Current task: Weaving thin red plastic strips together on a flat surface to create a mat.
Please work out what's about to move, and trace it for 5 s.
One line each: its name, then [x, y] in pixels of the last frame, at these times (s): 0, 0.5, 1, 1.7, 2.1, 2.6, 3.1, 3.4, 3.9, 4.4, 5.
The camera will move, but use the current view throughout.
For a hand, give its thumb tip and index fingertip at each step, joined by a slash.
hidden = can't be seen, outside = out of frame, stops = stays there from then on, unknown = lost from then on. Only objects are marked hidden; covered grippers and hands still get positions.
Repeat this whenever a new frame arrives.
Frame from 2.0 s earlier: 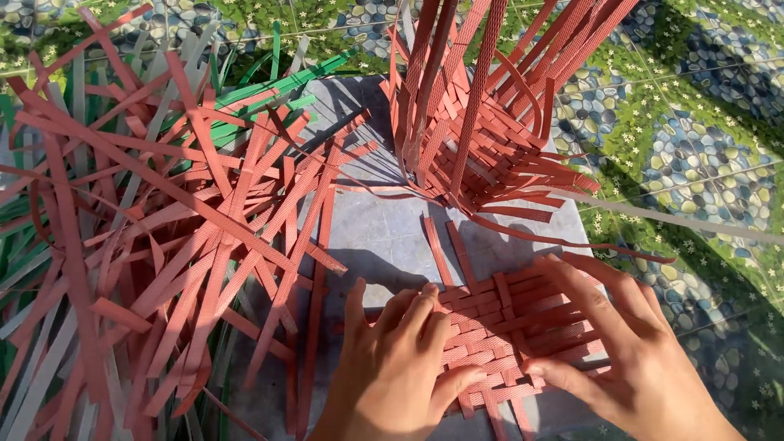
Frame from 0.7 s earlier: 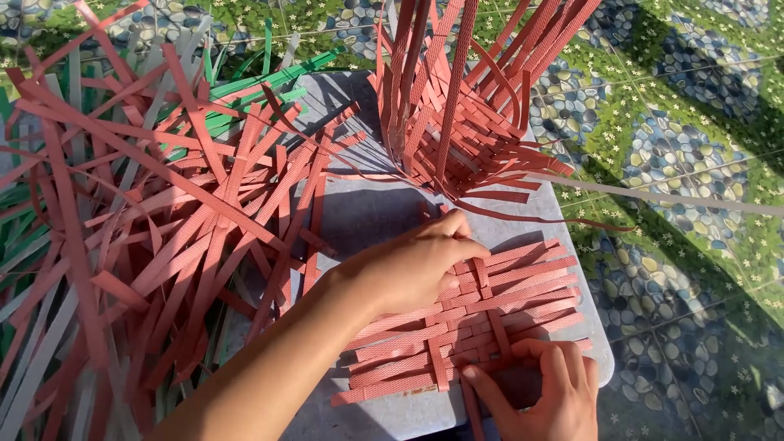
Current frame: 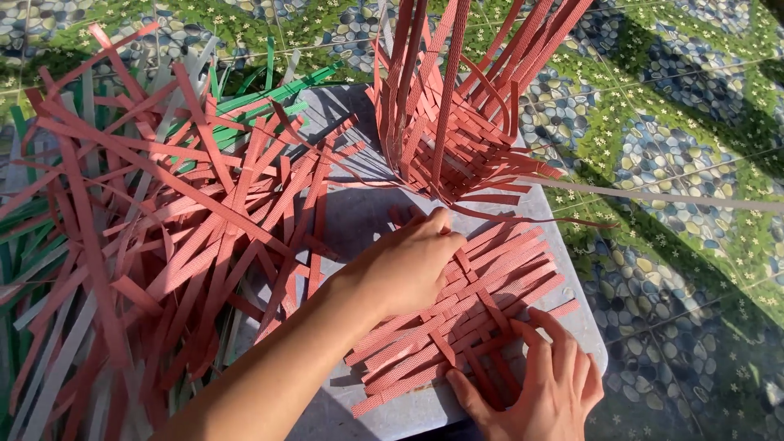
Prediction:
flat woven mat of red plastic strips: [458, 315] [450, 303] [451, 303] [454, 308] [452, 310] [453, 311] [466, 310] [460, 303] [466, 286] [465, 319] [456, 315]
left hand: [428, 276]/[452, 266] [390, 318]/[442, 248] [393, 321]/[430, 259] [419, 331]/[461, 258] [411, 322]/[459, 263] [387, 283]/[473, 271] [460, 324]/[490, 276] [489, 345]/[489, 300] [481, 331]/[484, 305] [467, 339]/[485, 315] [453, 339]/[477, 303]
right hand: [452, 374]/[512, 326] [469, 372]/[512, 306] [473, 368]/[504, 311] [496, 318]/[495, 296] [499, 316]/[489, 295] [464, 377]/[493, 310] [546, 280]/[556, 241] [530, 274]/[542, 249] [552, 271]/[543, 280] [512, 345]/[508, 314] [475, 355]/[508, 313]

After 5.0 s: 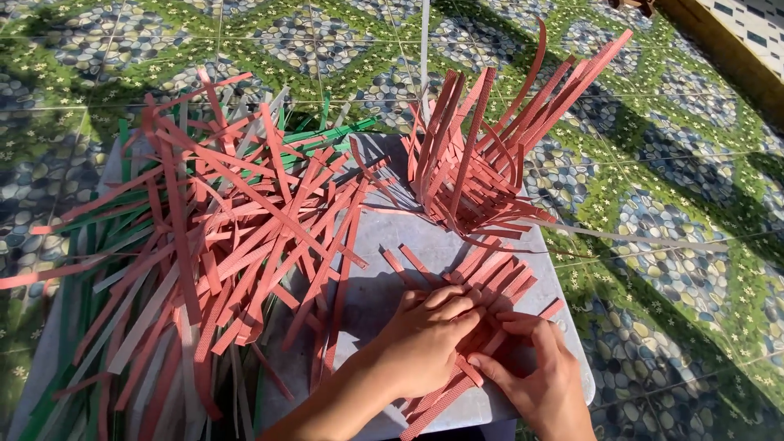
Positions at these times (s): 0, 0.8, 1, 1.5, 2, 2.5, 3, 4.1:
left hand: [455, 347]/[478, 318] [455, 354]/[471, 318] [456, 355]/[472, 317] [456, 356]/[473, 315] [453, 353]/[472, 314] [452, 355]/[480, 310] [452, 369]/[489, 321] [464, 362]/[486, 327]
right hand: [473, 362]/[504, 328] [491, 347]/[488, 337] [490, 349]/[489, 339] [497, 342]/[494, 329] [495, 339]/[487, 325] [530, 333]/[534, 307] [521, 339]/[522, 312] [518, 327]/[515, 329]

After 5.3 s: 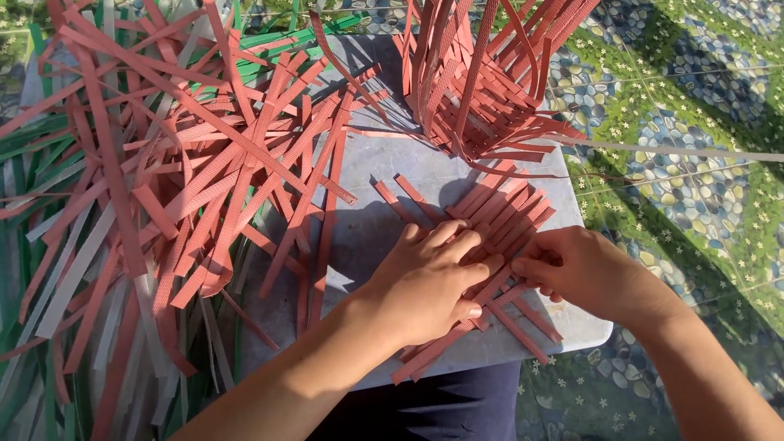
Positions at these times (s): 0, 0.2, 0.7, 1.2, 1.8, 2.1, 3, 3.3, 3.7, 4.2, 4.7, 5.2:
left hand: [473, 309]/[484, 271] [471, 311]/[486, 271] [450, 297]/[486, 268] [475, 311]/[496, 263] [457, 301]/[494, 264] [474, 308]/[483, 260] [466, 313]/[484, 268] [458, 302]/[503, 258] [453, 302]/[498, 264] [456, 317]/[469, 291] [450, 290]/[484, 277] [455, 300]/[485, 281]
right hand: [514, 267]/[531, 288] [512, 266]/[534, 291] [524, 256]/[535, 279] [552, 232]/[548, 208] [538, 238]/[533, 236] [515, 279]/[499, 279] [540, 261]/[535, 249] [514, 270]/[513, 264] [515, 269]/[512, 265] [509, 259]/[534, 265] [509, 258]/[528, 263] [542, 218]/[548, 212]

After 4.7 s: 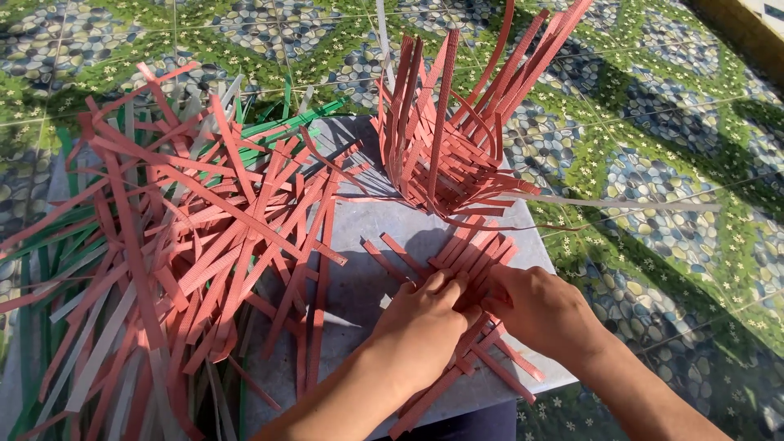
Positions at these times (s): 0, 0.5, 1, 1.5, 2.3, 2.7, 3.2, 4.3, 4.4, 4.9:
left hand: [437, 336]/[468, 320] [443, 345]/[469, 324] [438, 341]/[477, 317] [443, 351]/[473, 321] [446, 359]/[469, 325] [446, 356]/[462, 317] [456, 363]/[473, 313] [450, 340]/[474, 319] [447, 340]/[475, 321] [454, 334]/[475, 321]
right hand: [488, 301]/[505, 304] [512, 263]/[517, 256] [522, 254]/[519, 251] [491, 296]/[490, 297] [483, 285]/[490, 299] [474, 301]/[486, 305] [470, 302]/[480, 297] [483, 309]/[487, 309] stops

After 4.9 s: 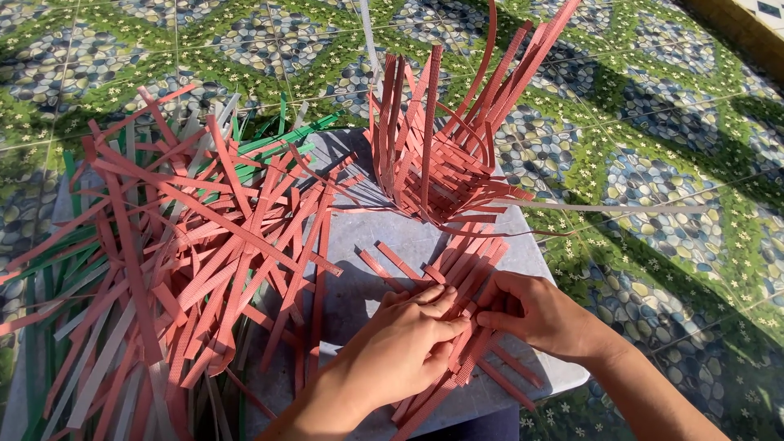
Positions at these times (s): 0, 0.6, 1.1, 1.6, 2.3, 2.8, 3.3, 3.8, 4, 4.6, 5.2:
left hand: [447, 342]/[468, 328] [454, 352]/[461, 331] [446, 349]/[449, 346] [453, 356]/[453, 348] [460, 359]/[462, 339] [459, 359]/[458, 341] [464, 359]/[463, 336] [463, 359]/[458, 342] [462, 362]/[458, 340] [458, 359]/[463, 330] [459, 385]/[444, 321]
right hand: [477, 319]/[483, 315] [481, 306]/[484, 314] [480, 297]/[487, 298] [479, 301]/[495, 304] [487, 322]/[492, 315] [482, 313]/[493, 306] [522, 251]/[518, 242] [494, 262]/[487, 275] [472, 276]/[469, 285] [462, 293]/[470, 283] [454, 309]/[475, 294]

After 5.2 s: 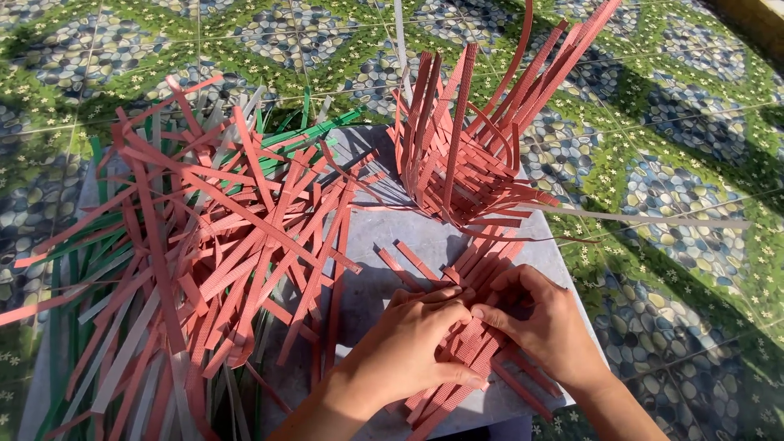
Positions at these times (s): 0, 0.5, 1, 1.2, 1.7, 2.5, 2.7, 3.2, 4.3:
left hand: [479, 389]/[465, 324] [471, 393]/[462, 340] [451, 391]/[460, 349] [452, 388]/[450, 353] [448, 386]/[445, 361] [451, 378]/[467, 329] [442, 360]/[468, 339] [439, 344]/[460, 348] [454, 385]/[479, 342]
right hand: [475, 312]/[497, 298] [467, 320]/[494, 299] [475, 322]/[485, 301] [493, 311]/[487, 300] [492, 295]/[497, 307] [481, 305]/[494, 302] [484, 305]/[490, 301] [481, 307]/[499, 305] [504, 297]/[508, 314]

